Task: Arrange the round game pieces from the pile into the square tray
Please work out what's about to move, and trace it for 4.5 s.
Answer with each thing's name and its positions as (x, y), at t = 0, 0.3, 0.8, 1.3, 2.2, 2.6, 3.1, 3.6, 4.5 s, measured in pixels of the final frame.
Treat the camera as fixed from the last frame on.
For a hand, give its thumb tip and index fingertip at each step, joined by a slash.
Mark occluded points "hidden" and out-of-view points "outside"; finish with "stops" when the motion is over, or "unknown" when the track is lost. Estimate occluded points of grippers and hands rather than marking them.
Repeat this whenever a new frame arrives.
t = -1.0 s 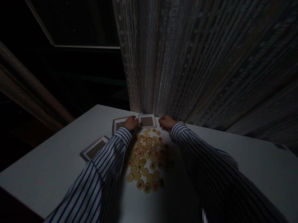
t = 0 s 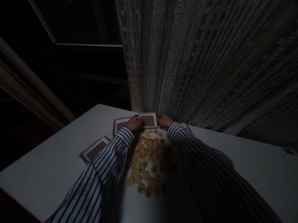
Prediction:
square tray with brown base: (148, 121) (148, 117) (151, 116) (168, 123) (209, 161) (217, 179) (218, 185) (213, 184) (210, 184)
right hand: (155, 121)/(154, 123) (156, 118)/(154, 121) (165, 120)/(160, 121) (189, 131)/(181, 132) (246, 183)/(228, 172) (258, 208)/(236, 189) (261, 220)/(236, 200) (248, 211)/(231, 192) outside

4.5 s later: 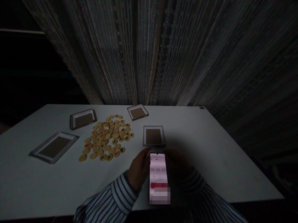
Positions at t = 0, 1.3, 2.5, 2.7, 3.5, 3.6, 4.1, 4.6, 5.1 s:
left hand: (150, 157)/(151, 149) (143, 150)/(143, 142) (123, 160)/(126, 157) (114, 161)/(117, 157) (94, 161)/(96, 157) (93, 161)/(96, 157) (87, 162)/(91, 156) (87, 162)/(92, 156) (90, 161)/(95, 155)
right hand: (165, 155)/(160, 154) (166, 145)/(164, 141) (167, 146)/(166, 145) (165, 147)/(163, 146) (131, 154)/(129, 151) (129, 155)/(127, 151) (120, 159)/(116, 154) (112, 160)/(110, 156) (109, 159)/(108, 156)

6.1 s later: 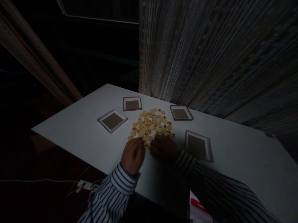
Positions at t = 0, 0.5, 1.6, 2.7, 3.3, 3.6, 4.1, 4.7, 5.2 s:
round wooden game piece: (151, 148) (149, 149) (149, 149) (169, 152) (181, 153) (187, 151) (195, 149) (199, 149) (200, 149)
left hand: (141, 146)/(144, 142) (143, 147)/(144, 143) (148, 147)/(148, 146) (166, 149)/(168, 146) (179, 150)/(178, 147) (183, 150)/(183, 147) (191, 147)/(191, 145) (197, 146)/(199, 146) (198, 144)/(198, 145)
right hand: (153, 152)/(152, 147) (150, 152)/(151, 146) (151, 154)/(151, 148) (171, 157)/(172, 151) (183, 158)/(184, 151) (190, 156)/(191, 152) (197, 156)/(198, 150) (206, 155)/(206, 149) (208, 155)/(208, 150)

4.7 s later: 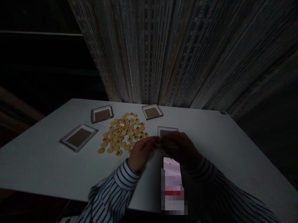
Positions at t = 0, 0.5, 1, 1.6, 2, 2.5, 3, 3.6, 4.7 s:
left hand: (155, 139)/(160, 139) (156, 137)/(160, 138) (163, 137)/(165, 137) (159, 140)/(161, 137) (159, 141)/(162, 139) (158, 141)/(162, 139) stops
right hand: (163, 145)/(163, 140) (166, 145)/(165, 140) (168, 142)/(166, 137) (175, 139)/(173, 134) (179, 139)/(178, 134) (180, 140)/(179, 136) (180, 141)/(178, 137) (179, 141)/(175, 137) (177, 145)/(176, 147)

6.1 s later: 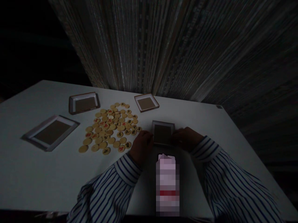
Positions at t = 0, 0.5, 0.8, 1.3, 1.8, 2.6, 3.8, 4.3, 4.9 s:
right hand: (175, 142)/(173, 144) (174, 142)/(172, 145) (174, 142)/(171, 144) (174, 143)/(170, 145) (174, 143)/(170, 145) (174, 143)/(170, 144) (178, 138)/(175, 132) (176, 138)/(173, 132) (176, 139)/(173, 132)

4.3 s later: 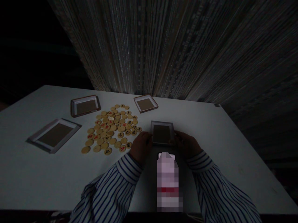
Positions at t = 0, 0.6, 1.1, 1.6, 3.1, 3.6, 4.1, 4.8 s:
left hand: (150, 139)/(153, 136) (150, 139)/(153, 136) (149, 136)/(150, 134) (148, 136)/(149, 137) (89, 153)/(91, 149) (100, 158)/(98, 153) (105, 158)/(103, 151) (107, 156)/(104, 150)
right hand: (175, 137)/(172, 131) (175, 138)/(172, 132) (180, 134)/(177, 134) (180, 134)/(177, 136) (160, 139)/(158, 138) (151, 137)/(148, 138) (132, 149)/(131, 147) (120, 155)/(120, 150)

